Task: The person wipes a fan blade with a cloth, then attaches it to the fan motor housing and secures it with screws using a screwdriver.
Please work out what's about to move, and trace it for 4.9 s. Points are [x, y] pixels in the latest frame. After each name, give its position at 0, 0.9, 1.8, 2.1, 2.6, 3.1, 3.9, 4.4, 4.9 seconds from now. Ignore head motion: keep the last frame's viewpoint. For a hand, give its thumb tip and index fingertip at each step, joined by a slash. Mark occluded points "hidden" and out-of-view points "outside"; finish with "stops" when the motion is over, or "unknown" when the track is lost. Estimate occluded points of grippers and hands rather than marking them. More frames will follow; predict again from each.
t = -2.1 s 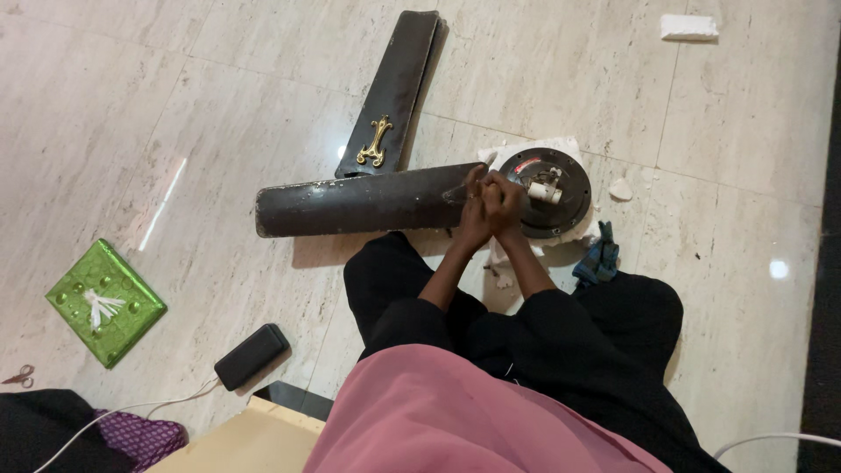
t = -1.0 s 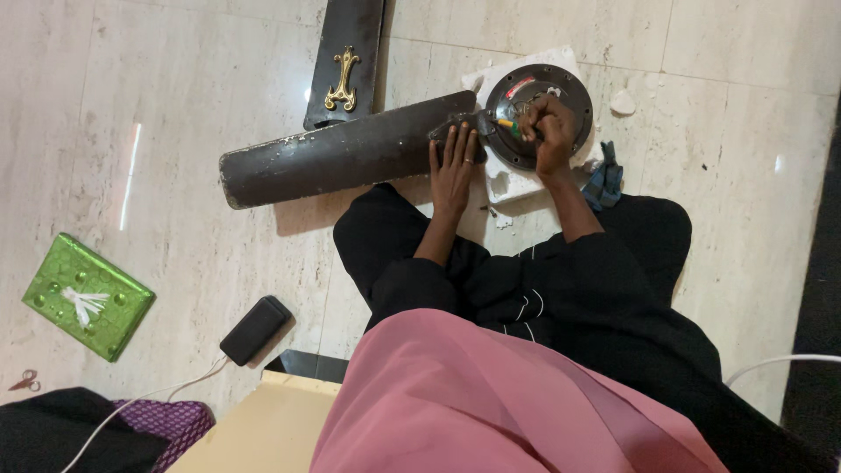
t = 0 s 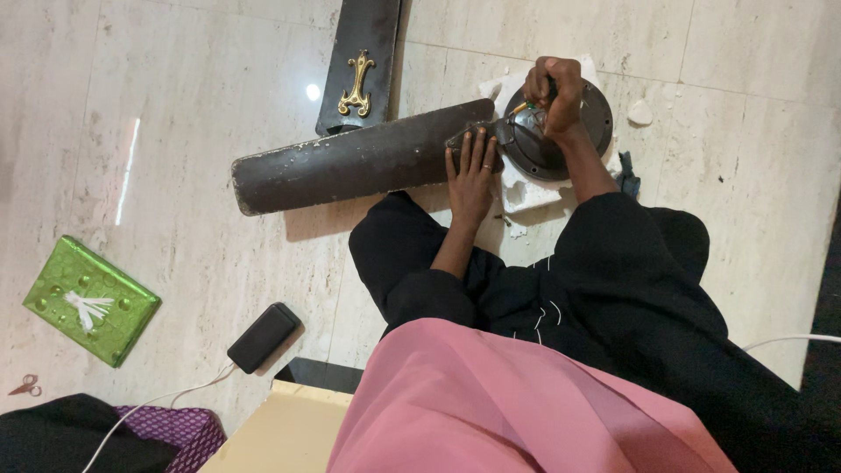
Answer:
green and yellow screwdriver: [532, 101] [534, 106] [516, 111] hidden hidden hidden hidden hidden hidden
left hand: [485, 173]/[493, 138] [485, 171]/[492, 137] [513, 154]/[490, 110] [539, 123]/[526, 91] [509, 125]/[502, 108] [503, 124]/[498, 109] [517, 100]/[516, 74] [517, 97]/[522, 88] [525, 111]/[520, 74]
right hand: [552, 59]/[550, 94] [560, 66]/[558, 97] [546, 56]/[527, 100] [525, 61]/[510, 99] [478, 82]/[483, 109] [482, 85]/[487, 114] [508, 65]/[493, 104] [513, 65]/[496, 101] [524, 64]/[502, 98]

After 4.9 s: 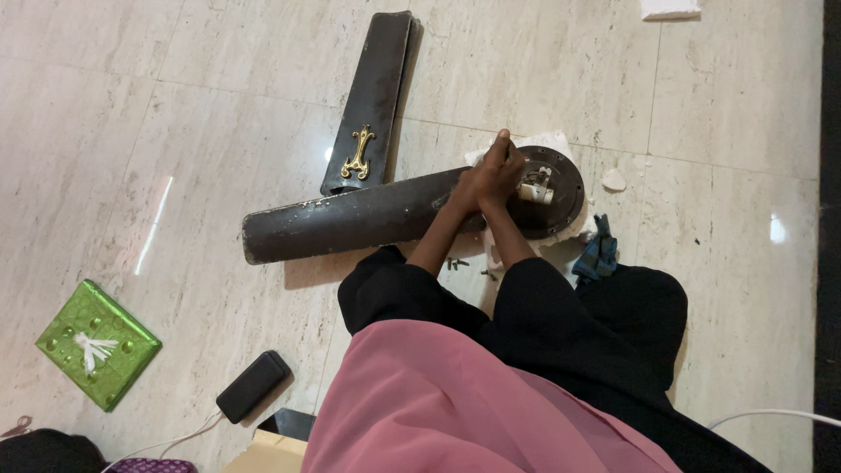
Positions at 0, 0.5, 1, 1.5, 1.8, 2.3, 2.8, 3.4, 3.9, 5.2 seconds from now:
dark brown fan blade with chipped edges: [359, 217] [360, 204] [353, 196] [353, 196] [353, 196] [353, 196] [346, 199] [346, 187] [352, 181] [351, 196]
green and yellow screwdriver: hidden hidden [491, 190] [492, 196] [492, 204] [495, 217] [495, 220] [494, 221] [491, 228] [532, 244]
small dark screw: hidden hidden hidden hidden hidden [448, 245] [438, 228] hidden hidden hidden
left hand: [512, 171]/[507, 140] [491, 198]/[483, 168] [435, 238]/[429, 224] [440, 244]/[441, 236] [438, 244]/[439, 237] [443, 235]/[444, 228] [428, 211]/[433, 222] [429, 207]/[429, 217] [430, 203]/[432, 216] [437, 209]/[439, 221]
right hand: [506, 132]/[489, 159] [489, 170]/[487, 190] [501, 197]/[498, 213] [504, 201]/[500, 218] [507, 208]/[502, 225] [509, 225]/[505, 241] [509, 227]/[505, 245] [505, 229]/[503, 247] [493, 238]/[494, 250] [458, 256]/[480, 227]

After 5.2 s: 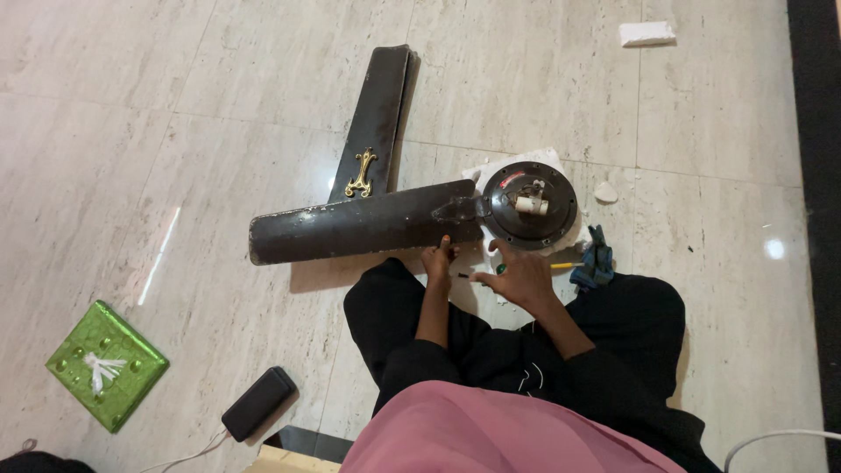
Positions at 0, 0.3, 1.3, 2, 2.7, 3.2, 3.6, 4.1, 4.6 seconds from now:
green and yellow screwdriver: [549, 267] [558, 263] [572, 291] stops
left hand: [448, 233]/[450, 245] [450, 237]/[452, 247] [482, 242]/[481, 248] [481, 243]/[484, 250] [480, 243]/[481, 249] [476, 249]/[474, 253] [490, 261]/[498, 252] [482, 219]/[487, 211] [482, 221]/[489, 215]
right hand: [475, 281]/[496, 250] [500, 255]/[513, 223] [510, 255]/[559, 229] [508, 251]/[577, 223] [510, 253]/[581, 225] [510, 254]/[579, 226] [506, 252]/[574, 224] stops

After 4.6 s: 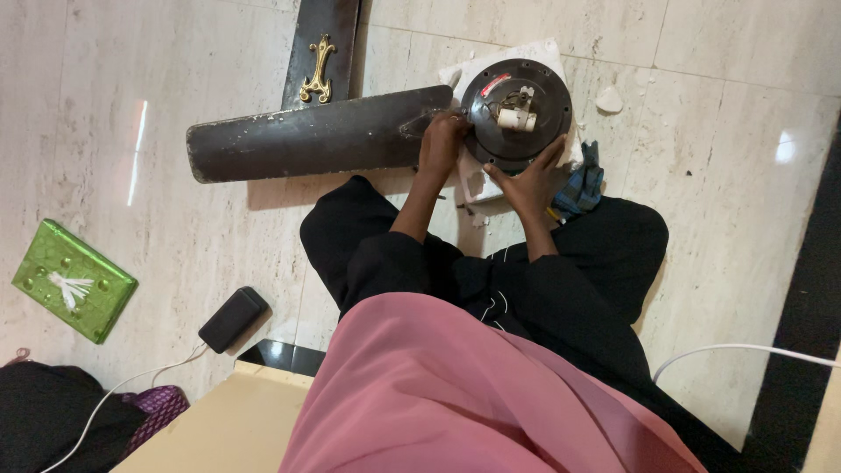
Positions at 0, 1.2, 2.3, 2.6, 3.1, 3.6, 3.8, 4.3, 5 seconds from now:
green and yellow screwdriver: [556, 215] [530, 155] [496, 122] [489, 120] [491, 118] [493, 119] [493, 118] [484, 111] [472, 98]
left hand: [461, 128]/[469, 120] [464, 127]/[456, 95] [465, 125]/[461, 102] [466, 125]/[463, 108] stops
right hand: [484, 169]/[565, 138] [518, 151]/[528, 150] [498, 111]/[498, 112] [485, 107]/[494, 104] [492, 103]/[497, 107] [492, 103]/[493, 109] [492, 100]/[496, 106] [459, 97]/[477, 103] [439, 88]/[460, 104]

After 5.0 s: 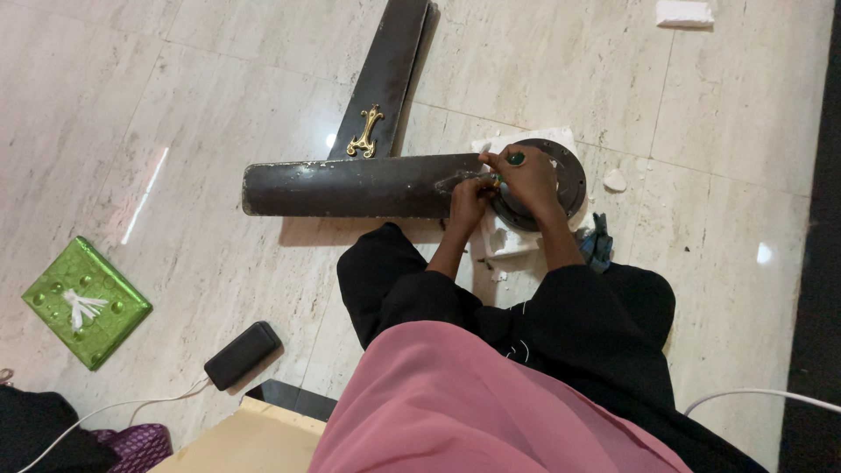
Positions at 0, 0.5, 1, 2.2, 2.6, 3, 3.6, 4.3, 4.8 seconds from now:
left hand: [489, 193]/[494, 182] [487, 192]/[494, 182] [494, 193]/[496, 181] [500, 195]/[494, 184] [497, 187]/[497, 183] [500, 185]/[500, 175] [511, 167]/[506, 157] [517, 173]/[513, 117] [509, 172]/[501, 123]
right hand: [483, 155]/[496, 171] [506, 152]/[500, 168] [498, 157]/[502, 161] [492, 176]/[532, 180] [502, 158]/[526, 175] [509, 162]/[502, 153] [508, 160]/[503, 145] [502, 166]/[504, 143] [498, 165]/[520, 150]

